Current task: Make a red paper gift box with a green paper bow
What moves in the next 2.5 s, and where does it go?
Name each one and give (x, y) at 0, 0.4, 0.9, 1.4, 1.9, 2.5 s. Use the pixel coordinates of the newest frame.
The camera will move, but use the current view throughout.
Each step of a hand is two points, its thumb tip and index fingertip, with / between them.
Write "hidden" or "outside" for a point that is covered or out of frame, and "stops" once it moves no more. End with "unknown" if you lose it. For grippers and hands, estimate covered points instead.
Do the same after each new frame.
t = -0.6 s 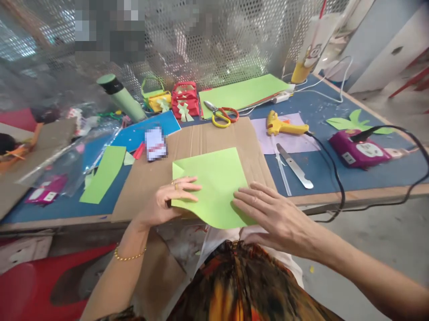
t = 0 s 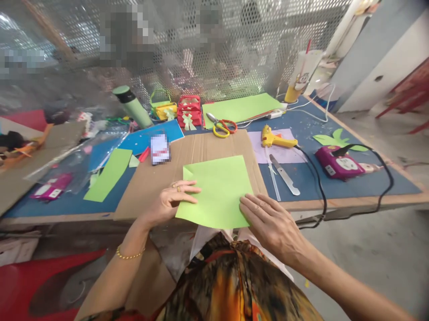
square green paper sheet: (216, 191) (218, 179) (218, 172) stops
left hand: (193, 207)/(198, 203) (186, 192)/(186, 200) (195, 164)/(187, 168) (195, 164)/(192, 164) (194, 164)/(193, 154) (194, 164)/(193, 155)
right hand: (250, 216)/(237, 210) (244, 197)/(243, 202) (244, 168)/(247, 170) (249, 167)/(251, 155) (249, 169)/(250, 159) (250, 169)/(250, 159)

